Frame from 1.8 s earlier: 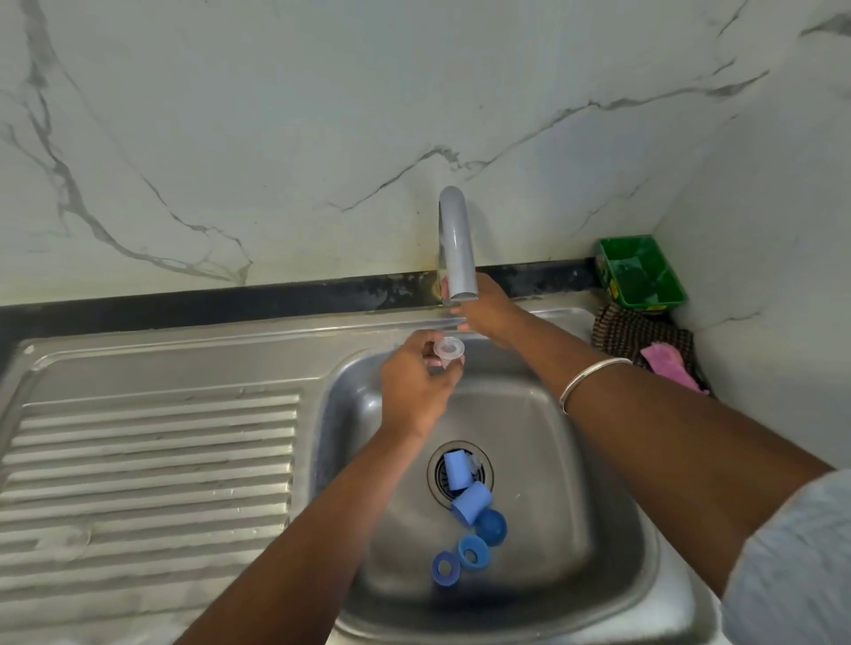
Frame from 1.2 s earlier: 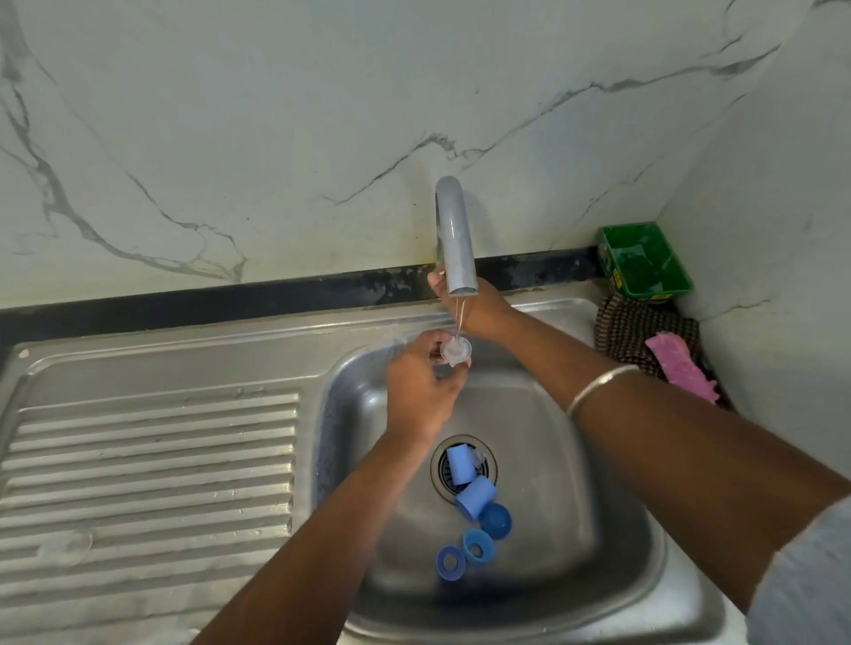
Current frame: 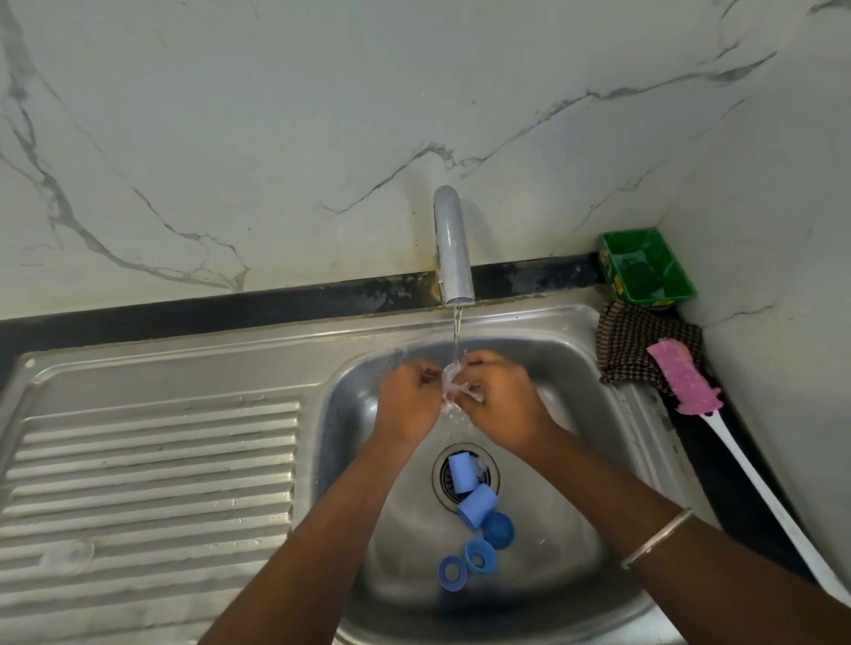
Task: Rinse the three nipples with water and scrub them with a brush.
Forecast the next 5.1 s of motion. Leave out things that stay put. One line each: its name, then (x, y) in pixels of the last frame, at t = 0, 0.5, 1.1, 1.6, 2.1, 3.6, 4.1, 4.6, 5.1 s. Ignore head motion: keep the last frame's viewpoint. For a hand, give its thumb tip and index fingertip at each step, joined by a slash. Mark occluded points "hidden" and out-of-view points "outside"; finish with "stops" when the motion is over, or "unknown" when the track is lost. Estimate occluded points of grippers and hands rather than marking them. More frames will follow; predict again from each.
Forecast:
clear silicone bottle nipple: (452, 379) (450, 365) (465, 377) (450, 400) (468, 472) (173, 515) (156, 536) stops
left hand: (444, 380)/(452, 384) (437, 355)/(457, 377) (474, 368)/(462, 371) (445, 393)/(442, 374) (461, 472)/(458, 455) (313, 534)/(314, 548) unknown
right hand: (454, 392)/(453, 380) (449, 380)/(448, 366) (440, 294)/(451, 296) (452, 301)/(449, 294) (468, 493)/(470, 468) (173, 536)/(172, 510) (154, 553)/(149, 531) (272, 458)/(270, 457) (494, 484)/(484, 485)

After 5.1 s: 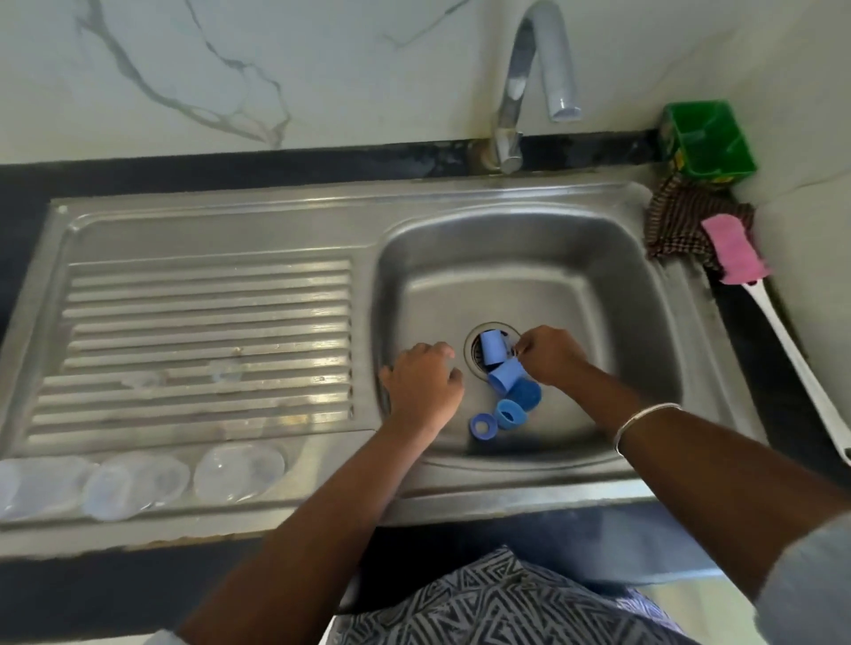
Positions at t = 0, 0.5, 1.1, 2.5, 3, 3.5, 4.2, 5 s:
clear silicone bottle nipple: hidden (513, 333) (508, 336) (481, 358) (473, 370) (489, 339) (525, 249) (527, 190)
left hand: (452, 366)/(450, 349) (479, 375)/(472, 363) (481, 376)/(475, 368) (478, 343)/(487, 355) (472, 352)/(480, 353) (484, 328)/(489, 331) (512, 243)/(511, 237) (508, 188)/(511, 195)
right hand: (528, 353)/(517, 355) (515, 340)/(503, 333) (511, 346)/(500, 337) (479, 343)/(478, 349) (473, 353)/(469, 367) (492, 332)/(495, 336) (523, 264)/(519, 250) (522, 139)/(511, 133)

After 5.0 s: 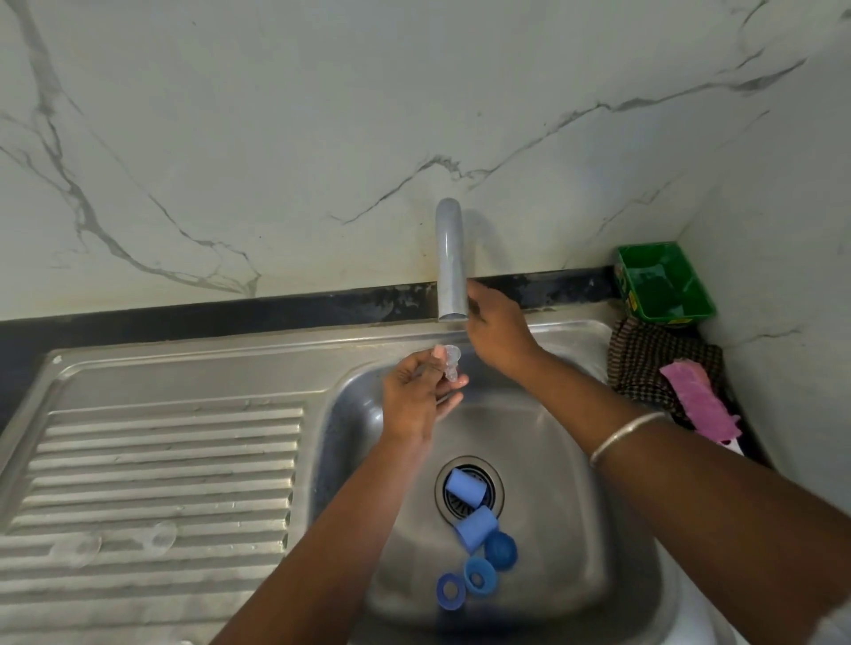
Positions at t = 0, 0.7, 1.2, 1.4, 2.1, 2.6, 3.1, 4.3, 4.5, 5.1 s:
clear silicone bottle nipple: (451, 360) (459, 360) (458, 379) (458, 381) (452, 390) (466, 375) (461, 390) (495, 482) (501, 497) (514, 514)
pink sponge brush with white handle: (702, 403) (702, 403) (702, 403) (702, 403) (702, 403) (702, 403) (702, 403) (702, 403) (702, 403) (663, 446)
left hand: (443, 348)/(448, 354) (455, 345)/(458, 355) (473, 389)/(451, 363) (464, 392)/(454, 368) (435, 390)/(444, 382) (463, 370)/(468, 380) (461, 380)/(466, 379) (469, 471)/(458, 476) (517, 472)/(493, 491) (513, 482)/(517, 506)
right hand: (458, 299)/(452, 290) (442, 303)/(446, 316) (464, 345)/(459, 342) (447, 393)/(447, 375) (456, 382)/(450, 374) (472, 361)/(464, 368) (478, 327)/(473, 319) (541, 430)/(547, 454) (613, 417)/(606, 410) (643, 452)/(631, 391)

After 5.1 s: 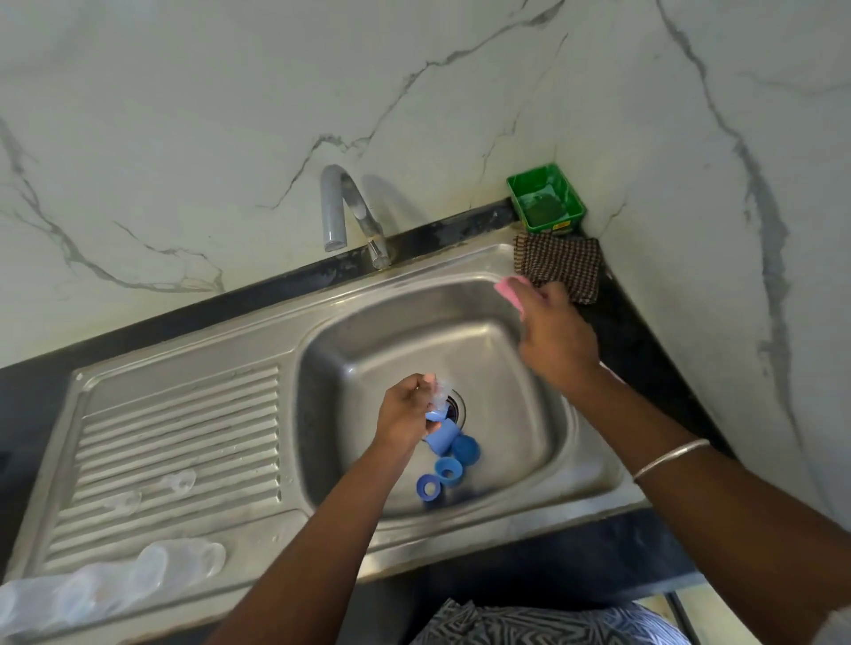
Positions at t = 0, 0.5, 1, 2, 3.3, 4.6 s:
clear silicone bottle nipple: (439, 396) (391, 406) (362, 423) (359, 420) (348, 421) (352, 433)
pink sponge brush with white handle: (552, 323) (404, 391) (373, 410) (362, 418) (336, 450) (309, 476)
left hand: (433, 373)/(440, 390) (386, 398)/(396, 405) (363, 411)/(367, 421) (350, 416)/(364, 416) (340, 404)/(353, 414) (366, 445)/(358, 419)
right hand: (529, 328)/(508, 283) (410, 408)/(384, 378) (385, 427)/(344, 394) (393, 426)/(351, 401) (376, 440)/(344, 409) (367, 433)/(368, 434)

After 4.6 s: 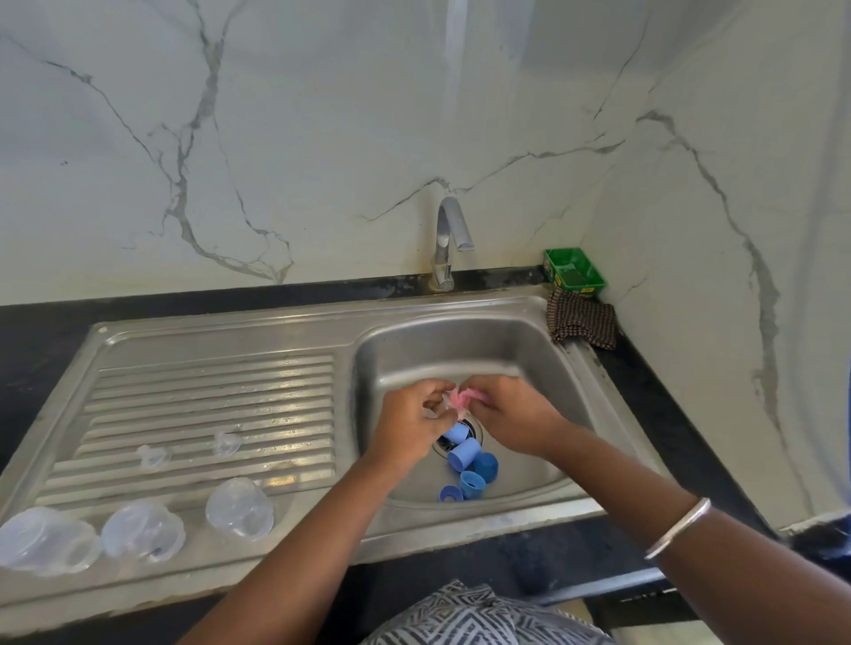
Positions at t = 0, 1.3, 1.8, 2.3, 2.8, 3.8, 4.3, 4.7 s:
clear silicone bottle nipple: (448, 400) (456, 364) (486, 340) (468, 327) (457, 312) (457, 314) (455, 326) (451, 326)
pink sponge brush with white handle: (467, 399) (590, 379) (603, 292) (613, 269) stops
left hand: (461, 412)/(456, 388) (466, 370)/(466, 362) (494, 339)/(493, 339) (478, 324)/(464, 327) (469, 318)/(454, 306) (465, 316)/(458, 308) (455, 318)/(460, 319) (441, 338)/(448, 340)
right hand: (465, 400)/(461, 404) (538, 345)/(526, 344) (585, 333)/(580, 307) (519, 300)/(514, 282) (453, 259)/(444, 271) (458, 291)/(451, 294) (451, 315)/(447, 320) (450, 331)/(452, 327)

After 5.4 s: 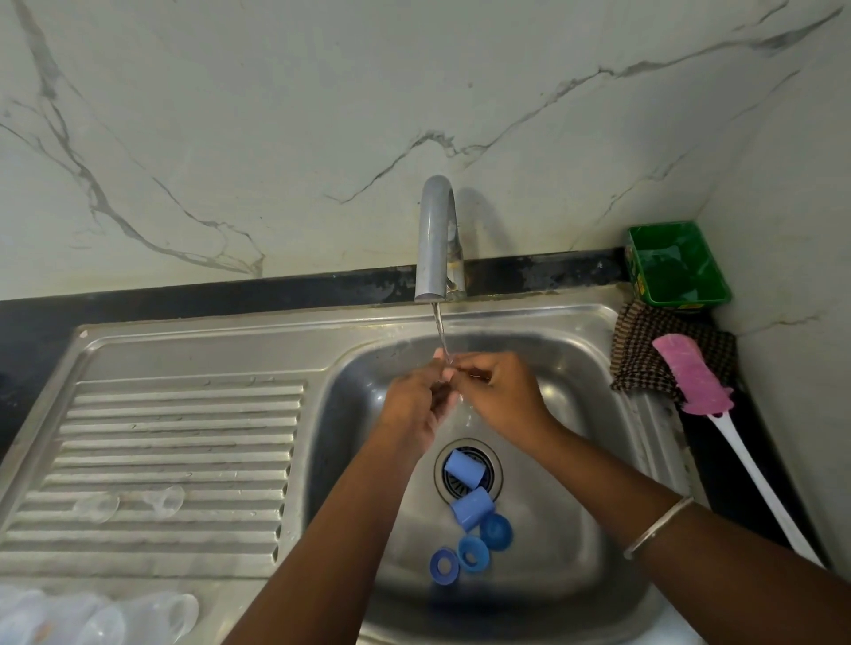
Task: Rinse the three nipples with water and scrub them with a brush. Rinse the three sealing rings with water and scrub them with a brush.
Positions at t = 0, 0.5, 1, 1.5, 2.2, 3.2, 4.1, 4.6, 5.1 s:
clear silicone bottle nipple: (447, 371) (452, 362) (450, 401) (443, 476) (442, 497) (318, 458) (239, 484) stops
left hand: (446, 356)/(456, 367) (472, 369)/(448, 351) (461, 416)/(452, 392) (455, 503)/(449, 472) (381, 517)/(391, 516) (311, 518)/(330, 515) (313, 534)/(322, 527) (370, 529)/(392, 525) (397, 532)/(404, 529)
right hand: (450, 371)/(446, 363) (436, 281)/(449, 281) (459, 342)/(462, 341) (433, 484)/(443, 471) (429, 508)/(434, 496) (287, 478)/(303, 456) (211, 502)/(214, 461) (442, 558)/(437, 541) (444, 560)/(438, 551)

